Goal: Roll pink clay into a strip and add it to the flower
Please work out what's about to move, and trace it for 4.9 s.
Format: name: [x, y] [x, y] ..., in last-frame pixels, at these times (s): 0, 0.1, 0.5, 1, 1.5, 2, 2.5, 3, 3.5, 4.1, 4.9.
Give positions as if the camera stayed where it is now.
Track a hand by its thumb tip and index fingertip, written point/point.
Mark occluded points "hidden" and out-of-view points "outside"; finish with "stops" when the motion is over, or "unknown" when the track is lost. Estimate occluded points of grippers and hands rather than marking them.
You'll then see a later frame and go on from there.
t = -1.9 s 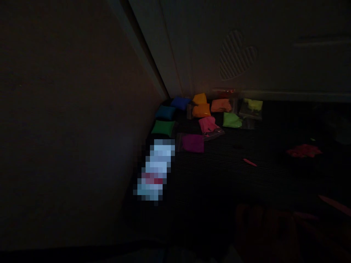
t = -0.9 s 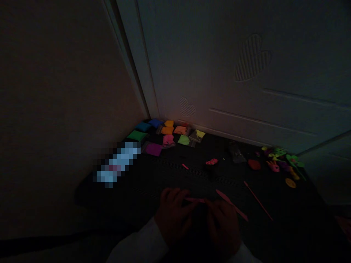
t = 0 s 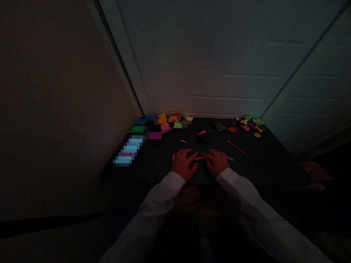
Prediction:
long pink clay strip: [200, 158] [198, 157] [189, 158] [191, 158] [187, 154] [190, 146] [197, 147] [203, 151] [192, 161] [189, 160] [189, 161]
left hand: [195, 162]/[197, 152] [186, 158]/[189, 150] [171, 164]/[174, 160] [173, 162]/[174, 161] [182, 155]/[183, 155] [185, 155]/[184, 149] [188, 149]/[197, 153] [195, 160]/[196, 161] [190, 163]/[192, 164] [185, 162]/[187, 158] [186, 163]/[187, 162]
right hand: [207, 159]/[202, 153] [208, 158]/[203, 153] [204, 165]/[197, 158] [216, 159]/[212, 151] [189, 159]/[187, 152] [192, 149]/[190, 148] [196, 137]/[193, 138] [215, 140]/[210, 138] [197, 165]/[192, 158] [195, 164]/[192, 162] [194, 164]/[191, 163]

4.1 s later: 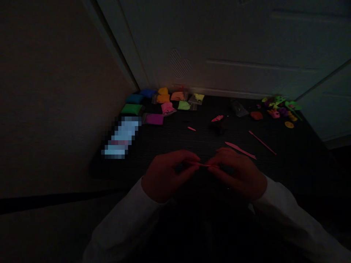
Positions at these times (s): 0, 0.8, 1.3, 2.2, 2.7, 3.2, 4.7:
left hand: [197, 169]/[199, 161] [199, 173]/[201, 170] [199, 172]/[202, 168] [198, 173]/[200, 169] [197, 174]/[198, 167] [195, 173]/[195, 165] [192, 176]/[191, 158]

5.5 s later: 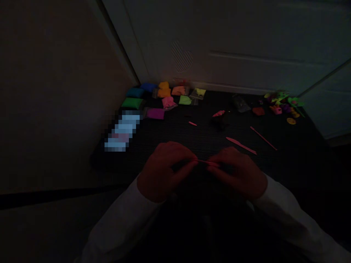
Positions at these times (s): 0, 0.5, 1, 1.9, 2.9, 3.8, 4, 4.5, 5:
long pink clay strip: [204, 161] [205, 159] [202, 152] [206, 153] [201, 153] stops
left hand: [195, 165]/[196, 161] [192, 160]/[193, 155] [189, 154]/[192, 150] [180, 160]/[187, 150] [187, 164]/[187, 152] [184, 161]/[188, 152] stops
right hand: [211, 171]/[207, 166] [217, 166]/[212, 164] [220, 156]/[213, 151] [240, 163]/[233, 150] [197, 165]/[192, 152] [197, 166]/[191, 153] [197, 166]/[192, 152] [200, 164]/[194, 154] [199, 165]/[192, 156]

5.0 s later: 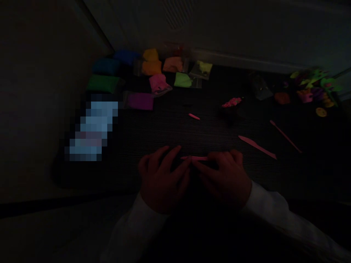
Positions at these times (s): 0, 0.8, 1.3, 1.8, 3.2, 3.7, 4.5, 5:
left hand: [187, 171]/[191, 160] [189, 173]/[194, 159] [191, 175]/[196, 161] [194, 177]/[199, 161] [211, 179]/[214, 162] [211, 179]/[216, 160] [208, 177]/[210, 162] [208, 176]/[211, 161]
right hand: [203, 175]/[194, 162] [205, 175]/[197, 162] [211, 171]/[204, 156] [214, 169]/[207, 154] [231, 171]/[223, 158] [226, 172]/[219, 160] [226, 173]/[219, 159] [223, 174]/[216, 159]

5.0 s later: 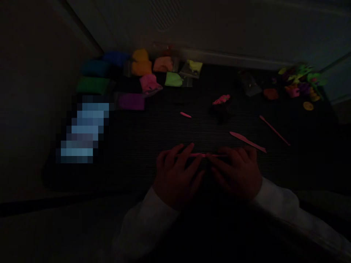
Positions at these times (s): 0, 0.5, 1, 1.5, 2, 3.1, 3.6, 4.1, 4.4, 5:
left hand: [201, 172]/[203, 157] [195, 169]/[197, 156] [193, 167]/[196, 155] [186, 169]/[191, 157] [186, 168]/[191, 156] [188, 168]/[190, 156] [200, 174]/[201, 155] [200, 174]/[201, 155] [199, 174]/[201, 156] [215, 174]/[216, 156]
right hand: [215, 169]/[208, 155] [213, 170]/[206, 154] [210, 173]/[202, 154] [204, 174]/[197, 153] [202, 176]/[195, 155] [207, 176]/[201, 154] [212, 178]/[206, 155] [216, 177]/[210, 156] [219, 175]/[214, 156] [232, 164]/[226, 152]

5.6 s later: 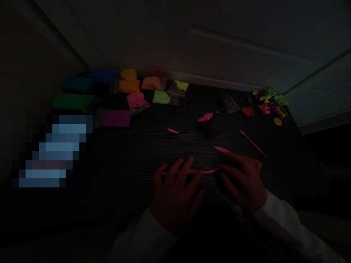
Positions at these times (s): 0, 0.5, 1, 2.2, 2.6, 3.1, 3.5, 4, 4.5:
left hand: [202, 191]/[203, 173] [202, 191]/[204, 172] [203, 191]/[204, 172] [215, 192]/[216, 174] [216, 193]/[216, 174] [214, 193]/[217, 174] [214, 192]/[215, 174] [212, 191]/[213, 173] [210, 190]/[211, 173]
right hand: [224, 176]/[218, 166] [224, 173]/[220, 166] [226, 176]/[222, 170] [225, 177]/[222, 171] [227, 183]/[223, 172] [225, 185]/[221, 172] [223, 186]/[218, 173] [221, 187]/[215, 172] [218, 187]/[212, 172]

